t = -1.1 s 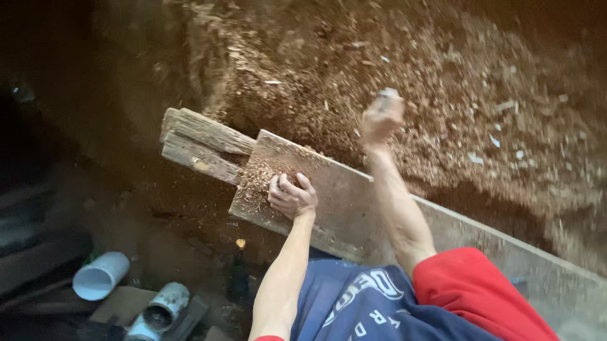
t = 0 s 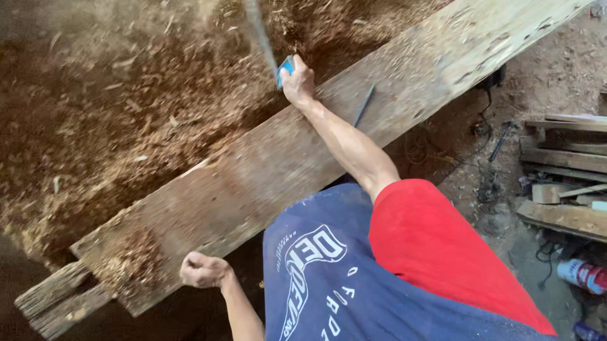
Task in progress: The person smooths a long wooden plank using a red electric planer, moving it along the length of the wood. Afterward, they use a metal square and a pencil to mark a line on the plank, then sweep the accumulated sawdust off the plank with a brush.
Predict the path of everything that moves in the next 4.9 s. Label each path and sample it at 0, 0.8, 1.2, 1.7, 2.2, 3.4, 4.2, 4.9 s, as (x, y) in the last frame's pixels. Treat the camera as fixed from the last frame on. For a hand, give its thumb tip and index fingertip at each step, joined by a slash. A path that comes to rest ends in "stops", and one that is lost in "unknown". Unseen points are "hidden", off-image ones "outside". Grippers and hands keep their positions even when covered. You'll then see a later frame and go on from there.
metal try square with blue handle: (270, 55) (330, 48) (255, 166) (252, 171) (216, 261) (342, 62) (445, 38) (372, 74)
left hand: (188, 253)/(190, 256) (296, 165)/(272, 162) (310, 193)/(316, 197) (294, 225)/(296, 226) (281, 213)/(255, 223) (296, 201)/(275, 203) (399, 126)/(393, 124) (512, 156)/(501, 150)
right hand: (286, 70)/(292, 65) (368, 53)/(368, 47) (288, 131)/(283, 112) (262, 146)/(268, 116) (226, 235)/(222, 230) (358, 73)/(362, 65) (478, 36)/(480, 40) (414, 92)/(427, 98)

